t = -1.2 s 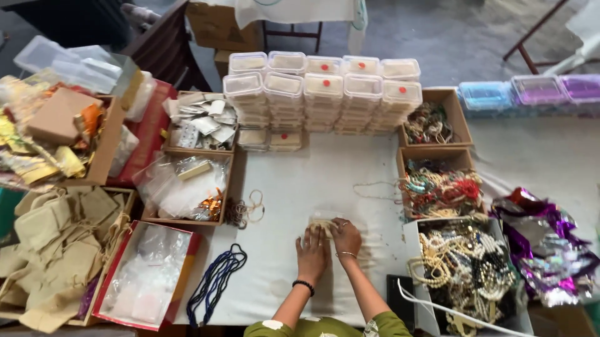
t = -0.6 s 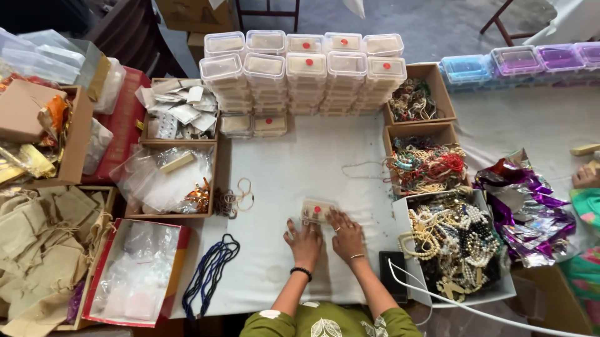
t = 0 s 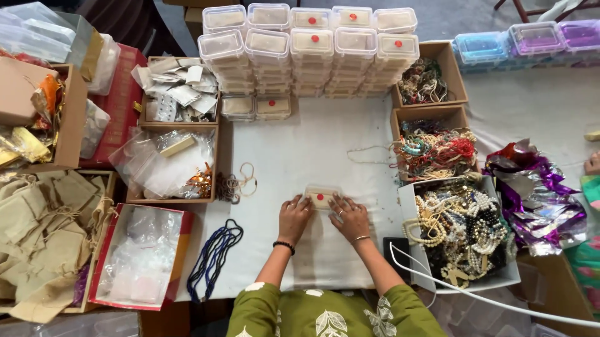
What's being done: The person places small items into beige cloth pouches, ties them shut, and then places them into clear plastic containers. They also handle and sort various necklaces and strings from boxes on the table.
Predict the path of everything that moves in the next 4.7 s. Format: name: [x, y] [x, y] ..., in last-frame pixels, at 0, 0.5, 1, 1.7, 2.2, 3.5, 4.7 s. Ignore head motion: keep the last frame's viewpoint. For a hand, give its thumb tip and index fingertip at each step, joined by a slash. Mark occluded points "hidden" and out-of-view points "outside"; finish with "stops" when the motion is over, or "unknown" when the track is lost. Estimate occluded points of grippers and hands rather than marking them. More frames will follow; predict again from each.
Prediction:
clear plastic container with red sticker and beige pouch: [322, 198] [316, 189] [303, 119] [304, 107] stops
pale pink and purple bead necklace: hidden hidden hidden hidden [417, 161] [462, 126] [425, 133]
left hand: [311, 210]/[310, 202] [306, 227]/[299, 211] [307, 232]/[298, 214] [307, 231]/[298, 214] [311, 229]/[303, 212] stops
right hand: [330, 215]/[329, 200] [326, 204]/[325, 191] [304, 148]/[311, 121] [334, 131]/[337, 105] [431, 158]/[428, 152] [479, 117]/[468, 114] [426, 127]/[430, 122]

